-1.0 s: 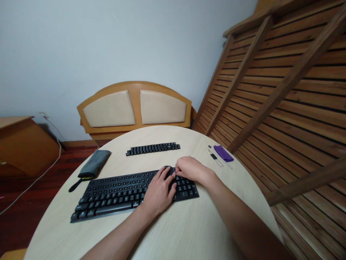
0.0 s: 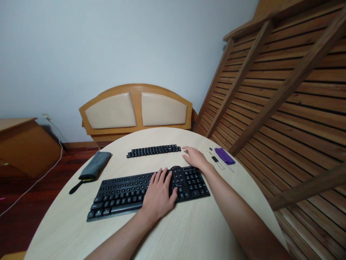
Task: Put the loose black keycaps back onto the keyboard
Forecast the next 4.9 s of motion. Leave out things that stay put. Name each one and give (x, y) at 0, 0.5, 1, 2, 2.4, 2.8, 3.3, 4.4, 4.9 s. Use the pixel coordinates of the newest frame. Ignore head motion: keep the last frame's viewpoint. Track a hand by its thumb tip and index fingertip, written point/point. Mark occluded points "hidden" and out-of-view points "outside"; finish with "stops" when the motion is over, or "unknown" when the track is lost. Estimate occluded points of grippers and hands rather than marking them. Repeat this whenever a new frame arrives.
black keycap: (180, 149) (182, 152) (185, 155) (182, 176) (182, 176) (183, 175) (182, 176) hidden hidden
black keycap: (176, 150) (176, 150) (176, 150) (176, 150) (176, 150) (176, 150) (176, 150) (179, 153) (177, 180)
left hand: (176, 188)/(172, 172) (176, 188)/(172, 172) (177, 188)/(172, 172) (180, 190)/(172, 172) (180, 190)/(173, 172) (179, 192)/(182, 176) (180, 192)/(183, 179) (179, 190)/(178, 178) (174, 183)/(175, 172)
right hand: (183, 155)/(182, 148) (183, 155)/(181, 150) (187, 157)/(186, 155) (184, 179)/(181, 176) (184, 180)/(182, 177) (185, 180)/(182, 177) (185, 178)/(182, 178) (180, 155)/(179, 153) (179, 182)/(178, 179)

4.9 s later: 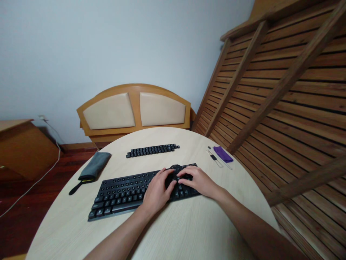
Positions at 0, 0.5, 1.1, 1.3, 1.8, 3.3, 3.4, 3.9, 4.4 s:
black keyboard: (150, 190) (150, 190) (145, 199) (145, 199) (146, 198) (147, 197) (149, 194) (151, 192) (151, 192)
left hand: (174, 181)/(175, 171) (173, 181)/(175, 178) (174, 183)/(176, 180) (174, 184)/(175, 182) (174, 184)/(175, 182) (174, 185)/(176, 181) (174, 185)/(177, 179) (170, 182)/(171, 176) (169, 180)/(170, 177)
right hand: (179, 180)/(177, 177) (183, 176)/(181, 165) (181, 179)/(177, 174) (180, 183)/(177, 181) (178, 184)/(177, 181) (179, 182)/(178, 182) (180, 181)/(180, 180) (181, 161)/(180, 159) (175, 153)/(172, 147)

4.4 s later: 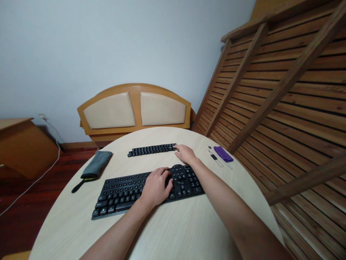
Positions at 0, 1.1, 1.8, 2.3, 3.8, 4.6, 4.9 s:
black keycap: (175, 149) (174, 176) stops
right hand: (176, 153)/(173, 147) (175, 179)/(175, 176) (176, 177)/(175, 177) (178, 179)/(175, 177) (177, 179)/(175, 177) (178, 180)/(178, 182) (178, 180)/(178, 182)

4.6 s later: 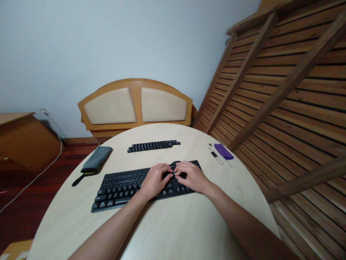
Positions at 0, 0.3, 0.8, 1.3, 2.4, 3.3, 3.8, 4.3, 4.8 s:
black keyboard: (151, 186) (151, 186) (151, 186) (151, 186) (151, 185) (145, 193) stops
black keycap: (179, 143) (179, 143) (179, 143) (179, 143) (183, 149) (177, 170) stops
right hand: (177, 176)/(177, 178) (177, 176)/(177, 178) (177, 175)/(177, 178) (179, 164)/(178, 166) (184, 151)/(182, 149) (180, 172)/(176, 171) stops

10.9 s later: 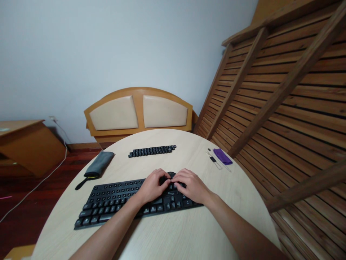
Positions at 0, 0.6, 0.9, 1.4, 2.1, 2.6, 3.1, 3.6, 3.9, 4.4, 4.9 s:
black keycap: (171, 151) (172, 150) (173, 150) (175, 160) (162, 180) (163, 181) (164, 182) (164, 181) (164, 181) hidden hidden
left hand: (170, 180)/(170, 180) (174, 156)/(177, 153) (175, 156)/(176, 153) (175, 164)/(174, 166) (162, 180)/(164, 178) (164, 182)/(165, 179) (165, 183)/(168, 183) (164, 183)/(167, 182) (165, 183)/(167, 183) (166, 184)/(167, 187) (165, 185)/(166, 178)
right hand: (176, 184)/(170, 183) (176, 184)/(171, 183) (177, 184)/(171, 183) (176, 184)/(171, 183) (177, 182)/(172, 182) (176, 182)/(172, 182) (176, 182)/(171, 182) (176, 182)/(171, 182) (176, 183)/(170, 183) (176, 182)/(171, 182) (176, 176)/(172, 175)

